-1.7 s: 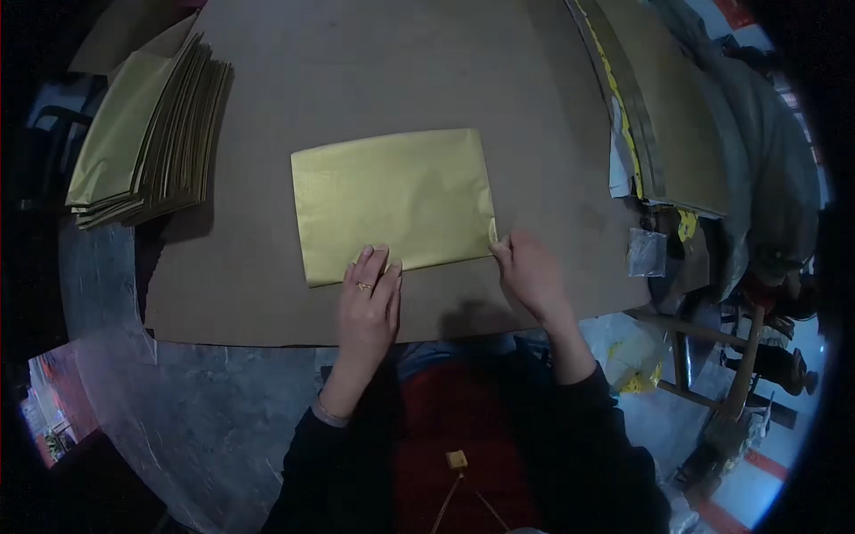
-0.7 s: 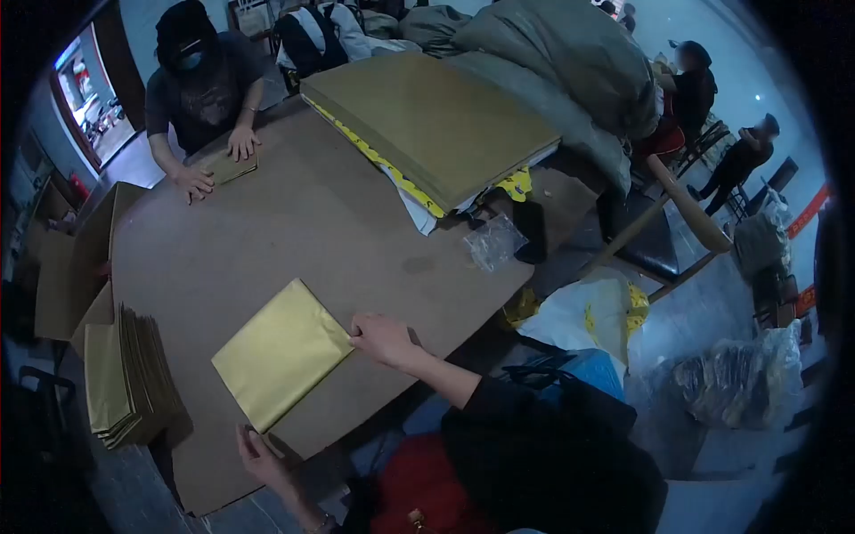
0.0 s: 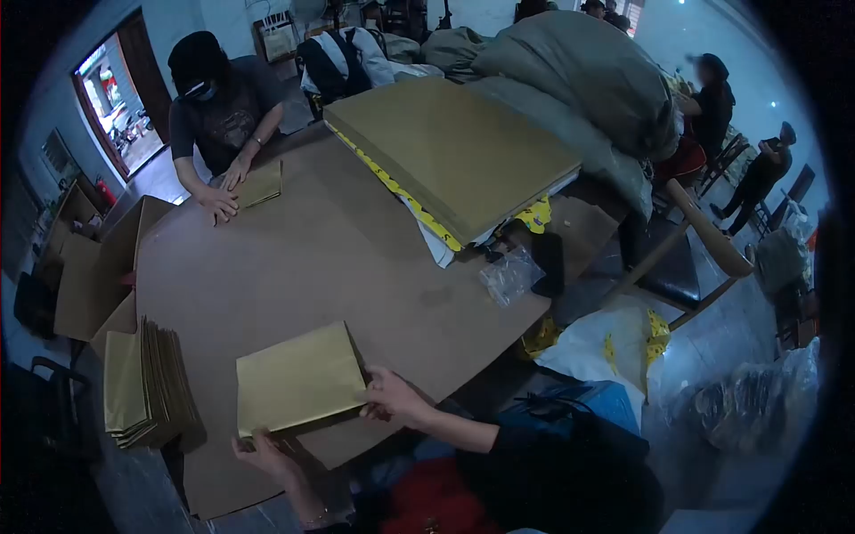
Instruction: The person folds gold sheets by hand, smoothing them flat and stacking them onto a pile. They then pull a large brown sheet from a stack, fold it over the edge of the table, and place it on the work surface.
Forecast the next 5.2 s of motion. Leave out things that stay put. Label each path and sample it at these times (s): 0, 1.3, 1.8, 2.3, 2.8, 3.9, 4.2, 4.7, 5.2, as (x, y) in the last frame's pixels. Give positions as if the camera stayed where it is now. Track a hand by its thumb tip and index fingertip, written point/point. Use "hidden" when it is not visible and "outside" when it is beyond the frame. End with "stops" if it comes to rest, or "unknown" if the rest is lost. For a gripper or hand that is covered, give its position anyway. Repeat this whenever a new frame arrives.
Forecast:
small folded gold sheet: (299, 379) (233, 391) (135, 372) (130, 372) (124, 379) stops
left hand: (253, 428)/(248, 426) (226, 455)/(237, 451) (122, 416)/(122, 415) (121, 417)/(122, 416) (151, 409)/(135, 409) (444, 220)/(460, 199) (450, 215)/(459, 200) (454, 195)/(451, 196) (457, 197)/(455, 201)
right hand: (355, 391)/(357, 378) (355, 435)/(351, 431) (360, 434)/(356, 434) (362, 434)/(358, 435) (398, 367)/(394, 363) (493, 215)/(486, 206) (490, 205)/(487, 201) (490, 203)/(485, 186) (485, 204)/(486, 201)

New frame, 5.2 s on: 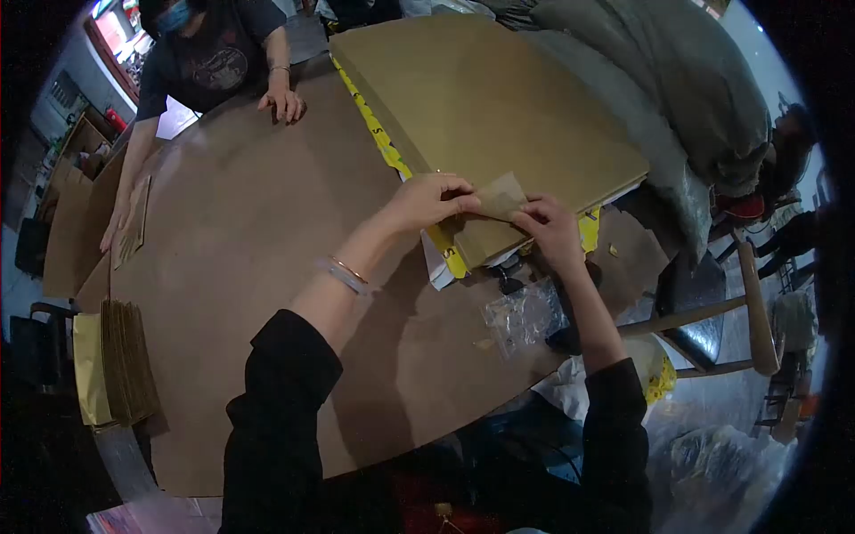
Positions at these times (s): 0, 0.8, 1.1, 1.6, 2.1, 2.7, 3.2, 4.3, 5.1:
large gold sheet with pale back: (486, 113) (481, 111) (479, 112) (480, 110) (487, 103) (482, 94) (337, 279) (301, 393) (307, 388)
left hand: (477, 202)/(473, 203) (477, 189)/(468, 189) (477, 191)/(470, 192) (481, 187)/(469, 189) (484, 198)/(478, 190) (408, 178)/(422, 162) (210, 463)/(207, 465) (183, 372)/(189, 371) (202, 371)/(202, 372)
right hand: (515, 218)/(518, 210) (508, 251)/(501, 236) (509, 237)/(506, 228) (512, 209)/(512, 203) (509, 192)/(528, 180) (592, 194)/(633, 161) (564, 313)/(552, 319) (337, 324)/(316, 293) (390, 392)/(408, 357)

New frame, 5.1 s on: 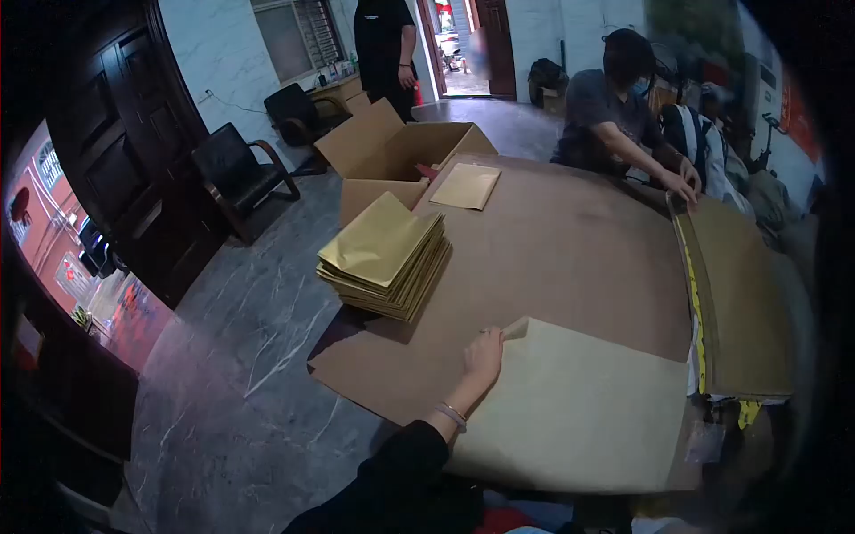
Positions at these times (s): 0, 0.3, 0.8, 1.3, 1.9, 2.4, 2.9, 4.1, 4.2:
large gold sheet with pale back: (577, 405) (578, 404) (566, 399) (555, 373) (548, 379) (566, 382) (572, 375) (585, 357) (584, 359)
left hand: (502, 335)/(494, 336) (501, 336)/(495, 336) (495, 329)/(491, 333) (479, 296)/(472, 301) (481, 302)/(475, 304) (483, 301)/(478, 303) (490, 279)/(483, 285) (491, 298)/(486, 299) (486, 301)/(481, 300)
right hand: (640, 435)/(655, 422) (639, 448)/(653, 437) (674, 431)/(683, 421) (677, 397)/(690, 392) (650, 406)/(667, 403) (663, 398)/(662, 400) (668, 362)/(672, 371) (658, 456)/(659, 440) (656, 458)/(654, 451)

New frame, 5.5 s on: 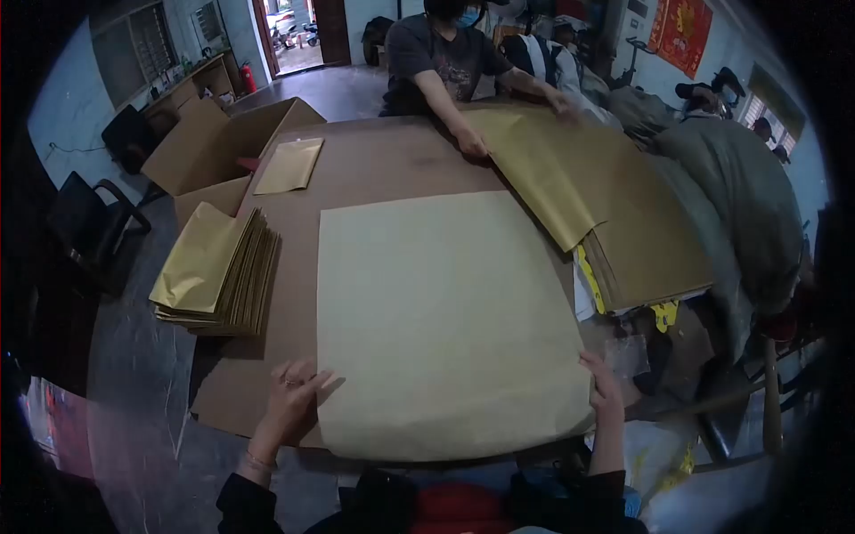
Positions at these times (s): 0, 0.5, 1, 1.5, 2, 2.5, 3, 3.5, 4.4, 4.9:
large gold sheet with pale back: (444, 320) (429, 326) (428, 329) (425, 330) (422, 312) (425, 300) (426, 300) (440, 337) (451, 325) (466, 329)
left hand: (313, 386)/(327, 375) (332, 406)/(354, 390) (323, 340)/(322, 339) (321, 358)/(316, 353) (321, 336)/(319, 350) (318, 335)/(317, 355) (307, 345)/(313, 355) (302, 403)/(301, 409) (306, 372)/(298, 377) (321, 371)/(304, 373)
right hand: (584, 361)/(577, 355) (583, 392)/(577, 388) (589, 307)/(574, 306) (586, 338)/(578, 326) (537, 272)/(541, 276) (577, 314)/(575, 314) (567, 328)/(571, 333) (572, 373)/(574, 379) (565, 350)/(570, 359) (562, 348)/(565, 356)

